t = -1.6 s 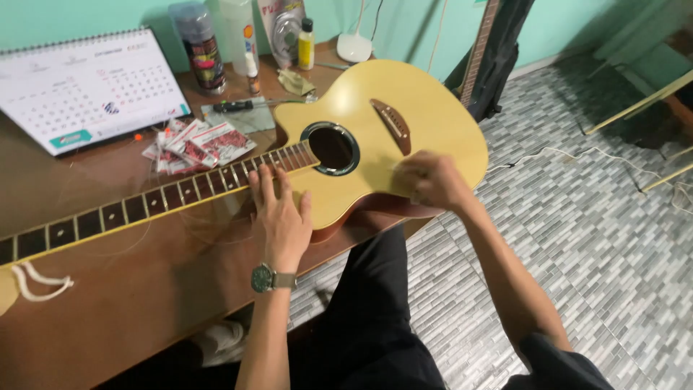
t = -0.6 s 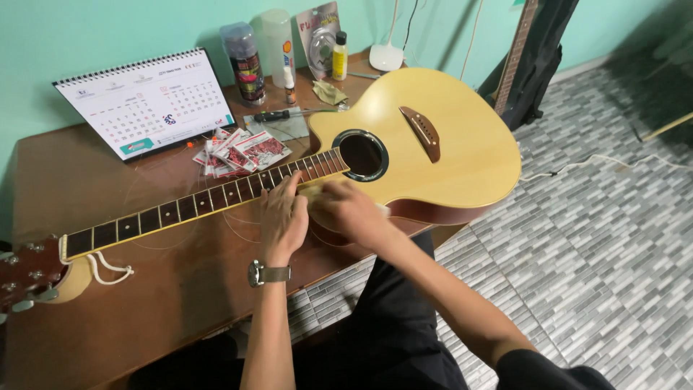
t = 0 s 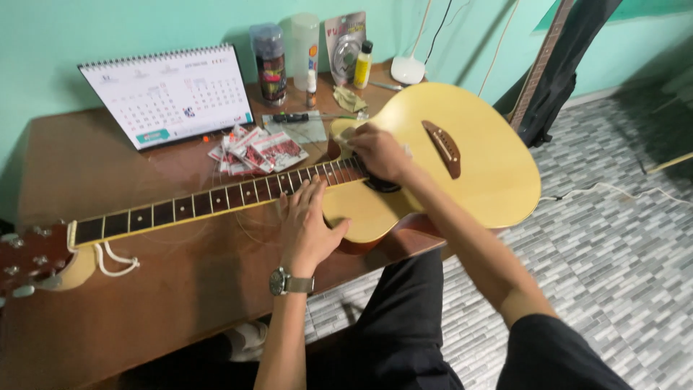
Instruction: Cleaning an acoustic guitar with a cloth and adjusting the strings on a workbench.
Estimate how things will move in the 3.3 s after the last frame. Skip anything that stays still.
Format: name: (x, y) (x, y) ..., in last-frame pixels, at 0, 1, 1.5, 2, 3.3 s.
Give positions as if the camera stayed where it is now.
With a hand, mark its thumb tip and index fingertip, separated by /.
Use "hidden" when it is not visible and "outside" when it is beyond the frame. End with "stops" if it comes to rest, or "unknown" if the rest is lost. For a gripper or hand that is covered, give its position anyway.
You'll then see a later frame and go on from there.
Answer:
large beige cloth: (349, 139) (343, 124) (395, 152) (455, 151) (414, 267)
left hand: (348, 225)/(324, 183) (349, 222)/(325, 183) (362, 225)/(325, 184) (408, 222)/(362, 168) (384, 238)/(388, 231)
right hand: (355, 148)/(347, 145) (341, 134)/(335, 121) (400, 162)/(398, 157) (461, 160)/(462, 148) (478, 240)/(417, 230)

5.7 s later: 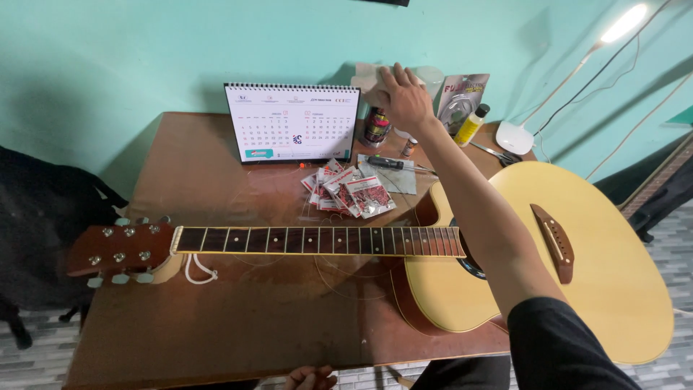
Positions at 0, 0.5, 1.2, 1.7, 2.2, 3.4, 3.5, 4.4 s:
large beige cloth: (374, 82) (389, 87) stops
small yellowish polishing cloth: (445, 155) (445, 155) (533, 201) (540, 361) (546, 302) (485, 196) (518, 191) (556, 217)
right hand: (379, 90)/(381, 69) (433, 140)/(453, 137) (535, 186)/(531, 194) (535, 347)/(537, 342) (581, 303)/(577, 284) (455, 220)/(484, 189) (496, 191)/(513, 206) (540, 222)/(548, 204)

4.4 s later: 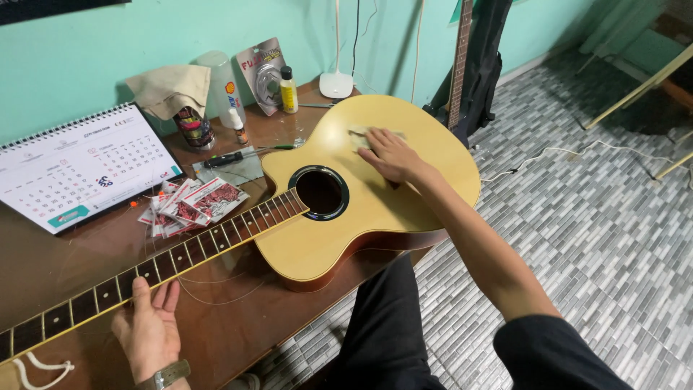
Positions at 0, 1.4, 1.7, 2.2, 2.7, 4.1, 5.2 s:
small yellowish polishing cloth: (370, 140) (395, 176) (387, 153) (356, 143) (363, 163) (361, 142) (390, 158)
left hand: (135, 281)/(133, 297) (138, 279)/(133, 287) (138, 283)/(131, 298) (141, 278)/(145, 282) (141, 280)/(145, 293) (142, 278)/(141, 282) (141, 279)/(141, 291)
right hand: (359, 150)/(367, 132) (393, 184)/(401, 183) (376, 166)/(394, 167) (364, 161)/(361, 142) (369, 185)/(367, 166) (374, 133)/(365, 133) (393, 154)/(393, 169)

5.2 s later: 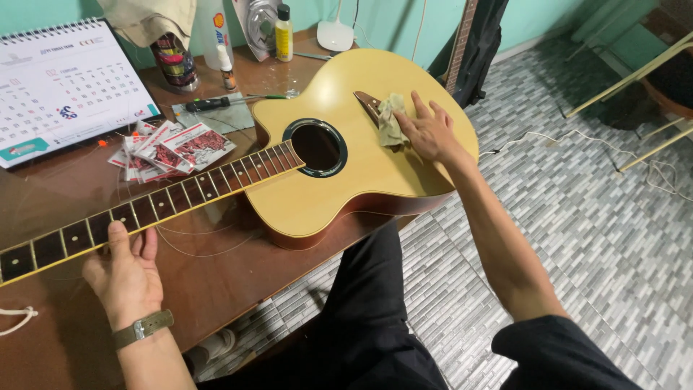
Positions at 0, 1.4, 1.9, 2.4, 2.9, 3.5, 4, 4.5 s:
small yellowish polishing cloth: (392, 119) (341, 85) (377, 122) (339, 86) (335, 82) (379, 163) (346, 78) (355, 86)
right hand: (398, 114)/(393, 132) (351, 101)/(349, 103) (379, 135)/(374, 138) (367, 71)/(363, 59) (354, 88)/(347, 95) (375, 204)/(381, 160) (319, 89)/(345, 75) (338, 96)/(347, 96)

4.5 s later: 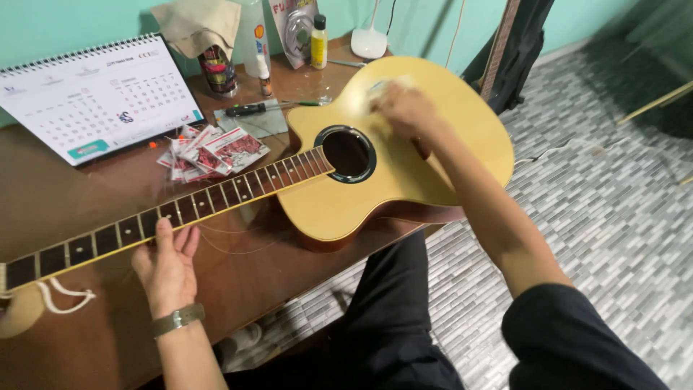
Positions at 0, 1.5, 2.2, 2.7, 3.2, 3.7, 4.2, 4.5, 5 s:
small yellowish polishing cloth: (386, 91) (379, 97) (383, 119) (361, 107) (391, 176) (382, 142) (383, 124) (443, 148) (385, 90)
left hand: (160, 218)/(157, 222) (155, 220)/(151, 231) (159, 218)/(149, 230) (161, 222)/(162, 228) (158, 221)/(155, 231) (154, 217)/(150, 225) (155, 221)/(156, 231) (155, 223)/(156, 230) (157, 223)/(150, 237)
right hand: (368, 101)/(378, 101) (378, 120)/(373, 104) (380, 153)/(377, 132) (350, 123)/(367, 104) (391, 203)/(393, 169) (381, 158)/(383, 129) (379, 147)/(384, 121) (437, 167)/(447, 142) (375, 101)/(390, 83)

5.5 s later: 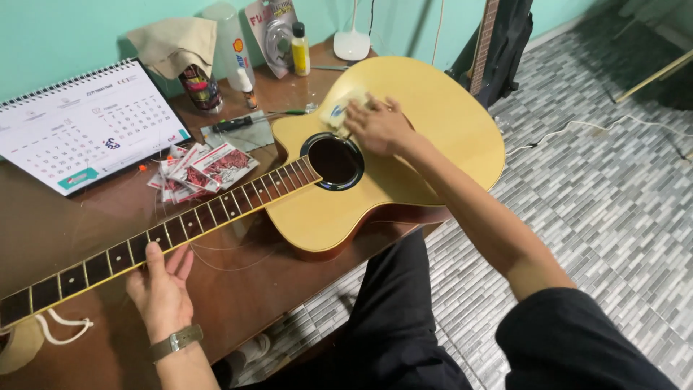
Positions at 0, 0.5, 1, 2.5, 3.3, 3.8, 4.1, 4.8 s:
small yellowish polishing cloth: (342, 110) (350, 118) (349, 159) (421, 141) (414, 81) (358, 76) (409, 69) (404, 182)
left hand: (149, 245)/(151, 260) (149, 248)/(149, 256) (147, 247)/(148, 253) (147, 247)/(148, 258) (150, 248)/(153, 246) (148, 247)/(150, 255) (145, 248)/(142, 246) (149, 242)/(151, 260)
right hand: (349, 124)/(344, 108) (357, 139)/(352, 118) (357, 185)/(352, 155) (413, 164)/(419, 139) (426, 97)/(409, 94) (355, 95)/(360, 92) (397, 77)/(412, 61) (405, 215)/(405, 176)

